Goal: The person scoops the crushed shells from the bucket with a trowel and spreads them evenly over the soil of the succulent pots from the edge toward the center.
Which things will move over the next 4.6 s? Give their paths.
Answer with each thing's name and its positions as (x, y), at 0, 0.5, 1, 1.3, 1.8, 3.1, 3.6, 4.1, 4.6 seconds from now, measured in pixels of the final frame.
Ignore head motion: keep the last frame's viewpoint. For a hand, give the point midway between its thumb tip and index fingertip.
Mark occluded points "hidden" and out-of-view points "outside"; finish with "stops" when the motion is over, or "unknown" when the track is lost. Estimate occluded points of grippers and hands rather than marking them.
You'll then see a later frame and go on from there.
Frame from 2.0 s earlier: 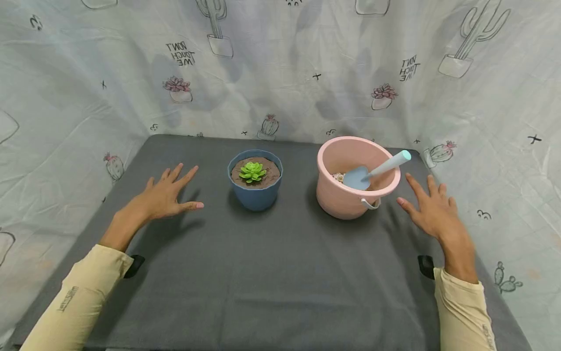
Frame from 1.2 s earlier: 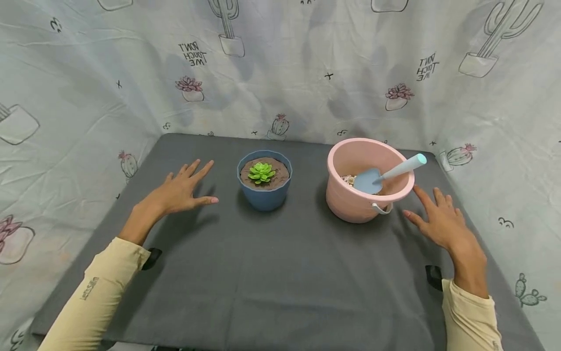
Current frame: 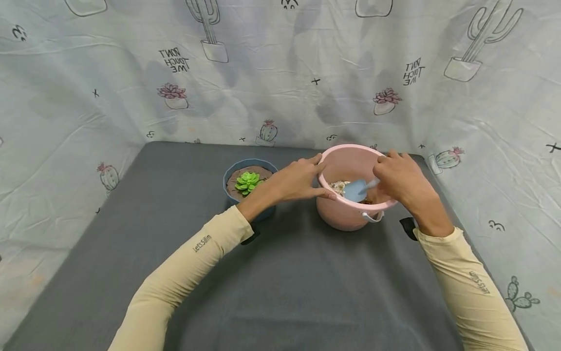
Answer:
light blue trowel: (366, 187) (353, 186) (364, 176) (373, 173) (366, 159) (254, 160) (257, 158) (287, 158) (375, 160)
left hand: (331, 179) (331, 182) (331, 179) (329, 179) (277, 163) (228, 180) (228, 181) (230, 186) (248, 188)
right hand: (376, 187) (361, 184) (380, 173) (391, 171) (388, 157) (266, 156) (268, 152) (302, 150) (388, 155)

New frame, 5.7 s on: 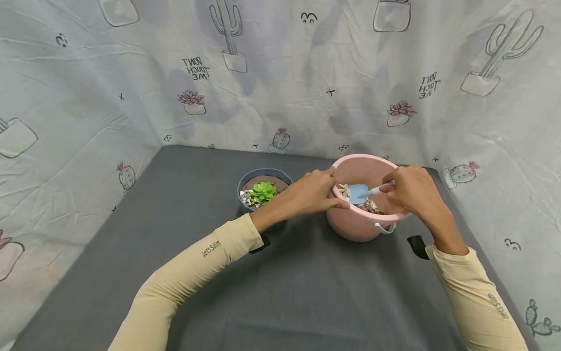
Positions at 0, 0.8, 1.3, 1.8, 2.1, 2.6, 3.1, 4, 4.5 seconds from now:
light blue trowel: (368, 192) (386, 181) (339, 177) (280, 179) (270, 173) (264, 164) (278, 164) (392, 185) (377, 195)
left hand: (342, 203) (334, 188) (266, 173) (243, 188) (244, 185) unknown
right hand: (379, 189) (409, 181) (360, 174) (295, 173) (280, 168) (277, 160) (292, 157) (405, 176) (384, 194)

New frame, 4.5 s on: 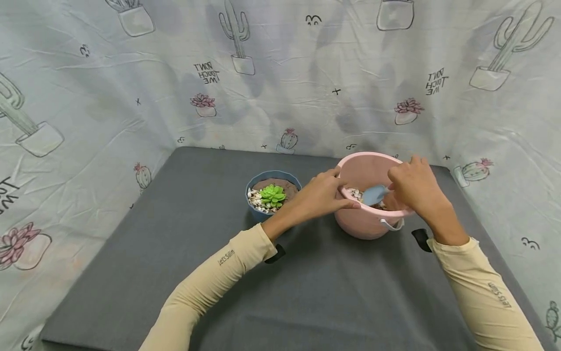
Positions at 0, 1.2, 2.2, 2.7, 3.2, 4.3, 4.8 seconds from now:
light blue trowel: (384, 192) (395, 179) (301, 173) (277, 170) (274, 166) (368, 150) (390, 188)
left hand: (354, 200) (349, 194) (254, 178) (254, 189) (255, 191) (299, 178) (351, 191)
right hand: (390, 191) (417, 176) (318, 165) (286, 163) (285, 158) (387, 145) (397, 179)

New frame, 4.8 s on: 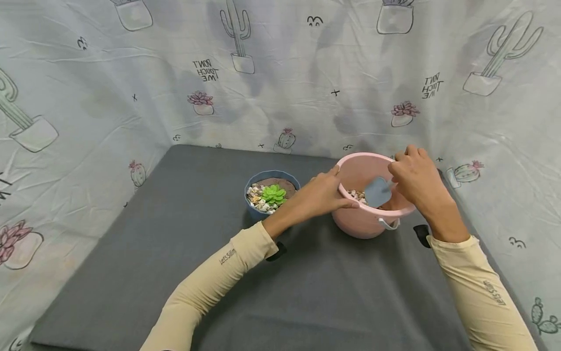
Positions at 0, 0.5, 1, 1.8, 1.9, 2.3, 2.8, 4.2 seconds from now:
light blue trowel: (388, 187) (371, 193) (379, 186) (387, 170) (376, 169) (317, 172) (282, 172) (306, 158)
left hand: (351, 190) (349, 190) (351, 188) (330, 178) (315, 174) (257, 177) (254, 187) (256, 190)
right hand: (396, 179) (381, 189) (398, 177) (411, 163) (400, 162) (337, 162) (291, 161) (326, 144)

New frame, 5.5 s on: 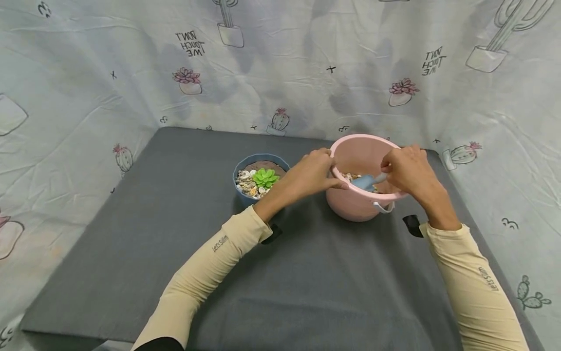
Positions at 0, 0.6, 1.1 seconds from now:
light blue trowel: (373, 181) (375, 169) (386, 159)
right hand: (381, 171) (398, 159) (415, 151)

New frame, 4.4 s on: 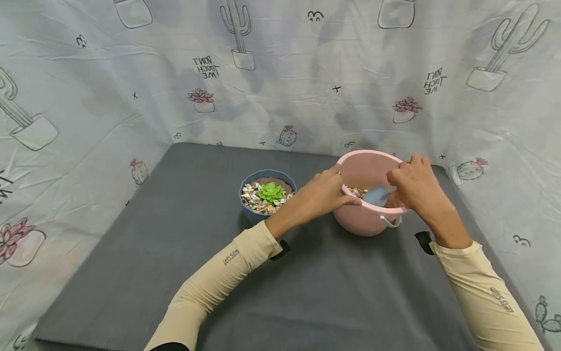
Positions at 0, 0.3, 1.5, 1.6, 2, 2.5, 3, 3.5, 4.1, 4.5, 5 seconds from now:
light blue trowel: (386, 192) (374, 195) (394, 172) (387, 170) (324, 171) (278, 172) (273, 160) (316, 152) (396, 185) (385, 193) (370, 195)
left hand: (355, 201) (351, 203) (339, 187) (327, 183) (254, 176) (250, 188) (250, 188) (252, 194) (293, 189) (348, 198) (347, 202)
right hand: (392, 192) (385, 189) (421, 163) (414, 160) (345, 159) (289, 157) (284, 147) (335, 139) (407, 175) (388, 194) (385, 184)

